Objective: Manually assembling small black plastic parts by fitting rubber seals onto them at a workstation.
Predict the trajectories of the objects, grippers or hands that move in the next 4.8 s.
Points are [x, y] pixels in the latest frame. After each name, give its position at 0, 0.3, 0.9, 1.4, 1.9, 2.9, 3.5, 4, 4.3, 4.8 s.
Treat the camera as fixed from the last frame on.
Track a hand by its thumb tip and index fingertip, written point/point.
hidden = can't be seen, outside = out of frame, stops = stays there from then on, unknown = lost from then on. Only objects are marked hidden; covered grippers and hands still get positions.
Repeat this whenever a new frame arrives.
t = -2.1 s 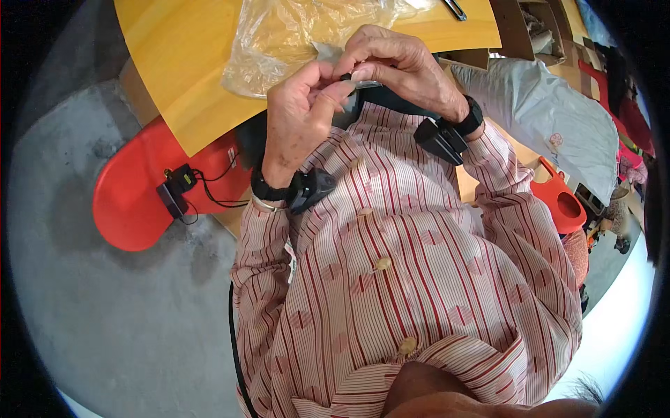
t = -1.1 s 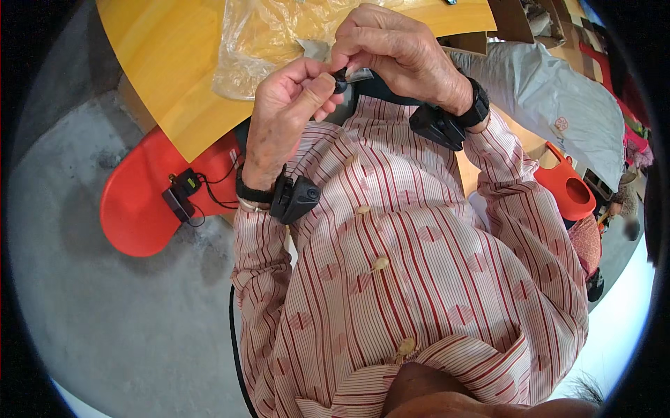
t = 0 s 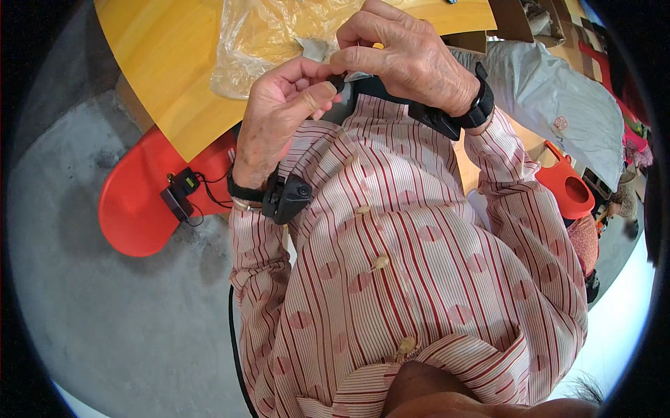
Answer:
black plastic cord lock: [336, 82] [336, 83] [335, 75] [331, 78] [332, 66] [324, 52] [329, 52] [329, 54] [329, 55] hidden
left hand: [327, 81]/[333, 77] [332, 91]/[337, 81] [335, 84]/[335, 73] [335, 87]/[333, 77] [333, 75]/[335, 62] [320, 59]/[322, 54] [319, 63]/[326, 55] [326, 62]/[332, 53] [332, 64]/[331, 55] [345, 55]/[328, 38]
right hand: [362, 54]/[329, 56] [360, 59]/[325, 59] [361, 66]/[337, 60] [350, 75]/[339, 55] [358, 59]/[328, 54] [341, 52]/[325, 41] [345, 48]/[336, 38] [354, 49]/[333, 40] [345, 41]/[338, 32] [267, 38]/[270, 23]

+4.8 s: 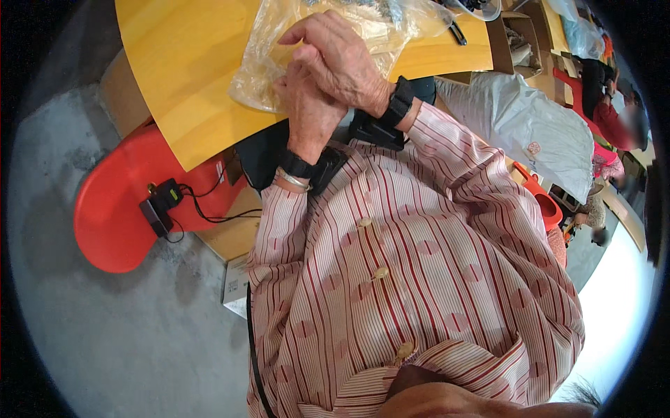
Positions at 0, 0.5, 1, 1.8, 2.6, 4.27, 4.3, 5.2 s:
left hand: [348, 81]/[336, 63] [357, 87]/[345, 61] [339, 91]/[340, 78] [339, 92]/[338, 84] [341, 94]/[338, 91] [338, 95]/[336, 91] [338, 95]/[336, 92] [333, 88]/[335, 79]
right hand: [288, 56]/[292, 40] [302, 52]/[305, 42] [320, 31]/[328, 29] [323, 29]/[331, 29] [317, 38]/[328, 35] [312, 36]/[318, 30] [311, 36]/[317, 31] [313, 29]/[315, 28]

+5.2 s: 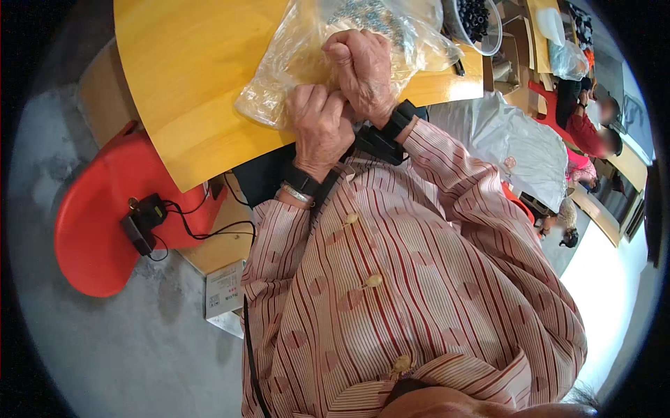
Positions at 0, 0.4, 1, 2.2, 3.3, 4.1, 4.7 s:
black plastic cord lock: hidden [368, 92] [399, 124] [411, 138] [395, 153] [461, 95] hidden
left hand: [337, 109]/[341, 101] [366, 105]/[356, 97] [395, 129]/[391, 125] [410, 145]/[398, 144] [391, 158]/[385, 152] [351, 168]/[345, 170] [309, 169]/[300, 166]
right hand: [329, 48]/[328, 46] [395, 92]/[386, 76] [411, 108]/[394, 114] [433, 116]/[405, 117] [409, 160]/[395, 145] [469, 103]/[463, 96] [378, 138]/[382, 134]

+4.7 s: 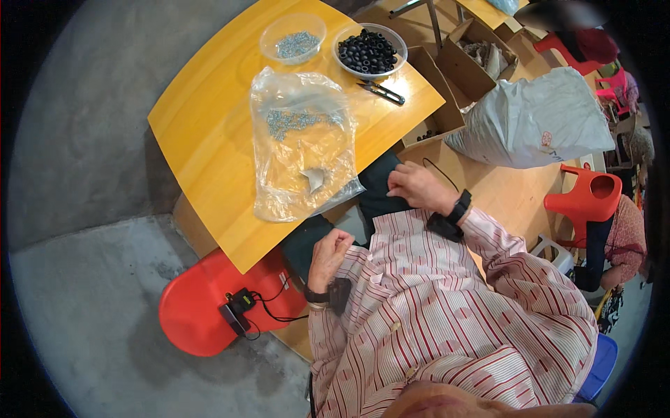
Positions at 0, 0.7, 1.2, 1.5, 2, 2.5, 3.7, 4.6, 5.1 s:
left hand: [351, 240]/[346, 239] [348, 231]/[336, 237] [343, 232]/[341, 240] [354, 229]/[355, 232] [340, 228]/[343, 230] [227, 249]/[217, 251] [247, 222]/[236, 225] [248, 222]/[239, 226] [243, 227]/[234, 230]
right hand: [393, 191]/[396, 186] [376, 192]/[387, 184] [362, 233]/[367, 219] [357, 241]/[354, 223] [351, 228]/[343, 219] [383, 110]/[385, 109] [384, 89]/[390, 91] [387, 97]/[390, 99] [378, 101]/[386, 107]

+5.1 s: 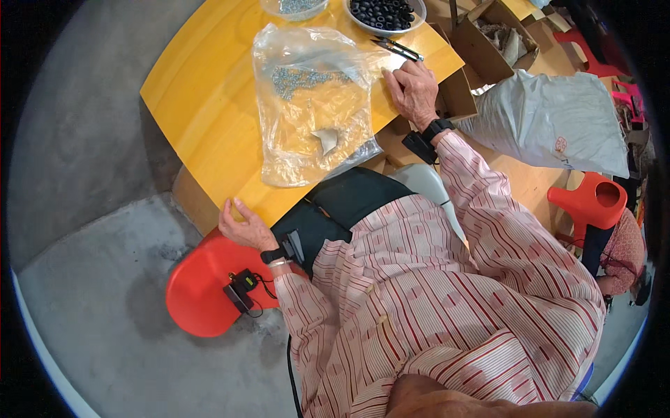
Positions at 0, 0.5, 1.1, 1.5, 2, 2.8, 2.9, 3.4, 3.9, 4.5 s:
round black plastic housing: hidden hidden hidden hidden hidden hidden [327, 82] [303, 141] stops
left hand: [237, 201]/[227, 204] [252, 171]/[246, 166] [297, 137]/[298, 131] [304, 136]/[304, 133] [309, 142]/[308, 140] [301, 142]/[295, 135] [304, 142]/[294, 134] [307, 142]/[299, 134] [312, 141]/[303, 135] [308, 137]/[301, 132]
right hand: [386, 76]/[394, 83] [396, 72]/[404, 76] [371, 24]/[356, 20] [376, 24]/[367, 20] [370, 26]/[358, 18] [362, 32]/[358, 22] [335, 91]/[329, 83] [310, 130]/[314, 125] [396, 13]/[388, 5] [392, 14]/[394, 8]

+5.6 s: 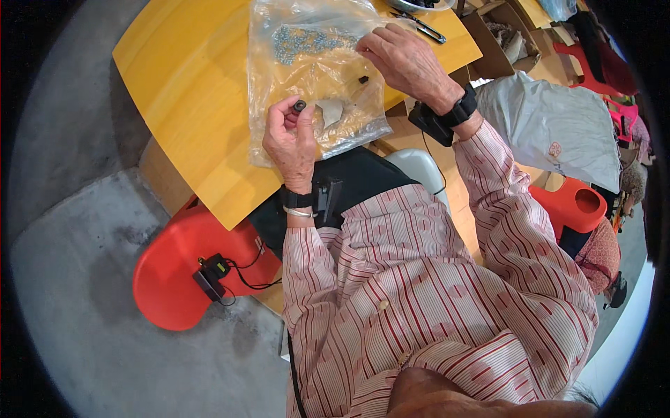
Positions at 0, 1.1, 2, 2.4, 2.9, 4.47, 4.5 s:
round black plastic housing: [299, 107] [302, 103] [311, 102] [309, 104] [312, 104] [325, 144] [325, 144]
small black plastic plunger: [363, 79] [363, 79] [363, 79] [363, 79] [364, 75] [329, 124] [331, 125]
small metal spring: hidden [311, 79] [310, 100] [310, 102] [313, 102] [327, 141] [327, 141]
left hand: [309, 107]/[297, 101] [312, 104]/[298, 97] [321, 103]/[304, 106] [321, 106]/[306, 107] [325, 106]/[308, 107] [328, 153]/[315, 141] [329, 153]/[316, 142]
right hand: [365, 56]/[366, 46] [317, 75]/[318, 67] [313, 100]/[309, 93] [371, 57]/[368, 50] [366, 79]/[363, 71] [338, 120]/[321, 116] [338, 120]/[321, 117]

